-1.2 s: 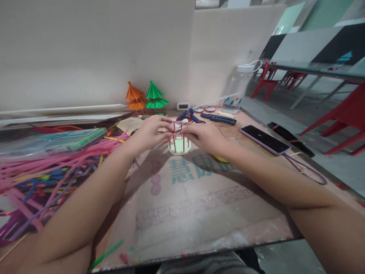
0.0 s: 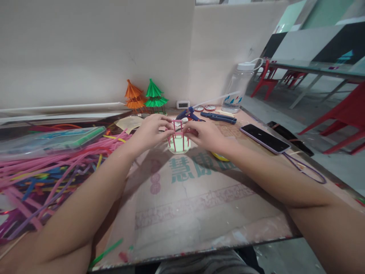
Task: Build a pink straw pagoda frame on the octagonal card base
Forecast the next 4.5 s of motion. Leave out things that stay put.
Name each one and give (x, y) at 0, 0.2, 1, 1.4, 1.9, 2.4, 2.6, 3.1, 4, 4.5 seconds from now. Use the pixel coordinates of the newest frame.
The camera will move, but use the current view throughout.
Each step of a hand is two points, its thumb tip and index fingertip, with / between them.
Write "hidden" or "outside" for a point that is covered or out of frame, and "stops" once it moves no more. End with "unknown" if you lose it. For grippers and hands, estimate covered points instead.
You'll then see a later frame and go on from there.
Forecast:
scissors with yellow and red handles: (220, 157) (220, 157) (220, 157) (220, 157) (220, 157) (220, 157) (220, 157) (220, 157) (220, 157) (213, 142)
pink straw: hidden hidden hidden hidden hidden hidden hidden hidden (180, 118) (169, 99)
left hand: (174, 132)/(172, 133) (175, 132)/(172, 134) (175, 132)/(173, 133) (176, 131)/(175, 134) (175, 131)/(175, 133) (176, 132)/(175, 134) (175, 132)/(174, 134) (185, 127)/(189, 123) (179, 118)/(177, 125) (168, 110)/(165, 115)
right hand: (186, 134)/(184, 135) (186, 134)/(184, 134) (185, 134)/(180, 135) (184, 134)/(181, 135) (185, 134)/(183, 134) (186, 134)/(184, 134) (185, 134)/(184, 133) (189, 125)/(188, 124) (209, 122)/(205, 112) (211, 141)/(212, 141)

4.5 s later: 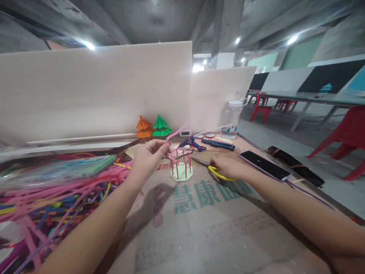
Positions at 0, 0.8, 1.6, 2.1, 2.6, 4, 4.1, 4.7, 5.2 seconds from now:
scissors with yellow and red handles: (213, 169) (205, 172) (204, 174) (207, 163) (209, 172) (197, 167) stops
blue hot glue gun: (190, 142) (190, 142) (190, 142) (190, 142) (190, 142) (205, 134) (203, 143) (202, 156) (201, 157)
pink straw: (173, 135) (183, 155) (185, 157) (181, 153) (166, 143) (171, 155) (171, 154) hidden hidden
left hand: (171, 144)/(170, 147) (185, 156)/(183, 162) (186, 159)/(185, 165) (183, 157)/(181, 161) (158, 145)/(165, 145) (172, 163)/(174, 164) stops
right hand: (212, 168)/(213, 167) (198, 175)/(194, 171) (199, 176)/(192, 168) (196, 162)/(197, 154) (207, 173)/(210, 170) (202, 146)/(201, 144) (202, 154)/(203, 156) (200, 167)/(207, 168) (198, 167)/(203, 167)

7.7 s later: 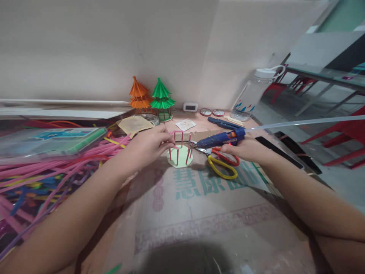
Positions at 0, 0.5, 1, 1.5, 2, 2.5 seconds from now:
blue hot glue gun: (221, 139) (221, 139) (220, 116) (195, 118) stops
pink straw: hidden hidden (175, 131) (172, 131) (177, 134) (183, 138)
left hand: (173, 144)/(174, 145) (173, 144)/(175, 144) (166, 132)/(173, 136) (170, 130)/(165, 135) (174, 138)/(175, 143) (180, 142)/(180, 146)
right hand: (217, 146)/(214, 144) (216, 147)/(217, 147) (212, 124)/(211, 130) (191, 125)/(195, 123) (211, 122)/(211, 127) (186, 138)/(186, 140)

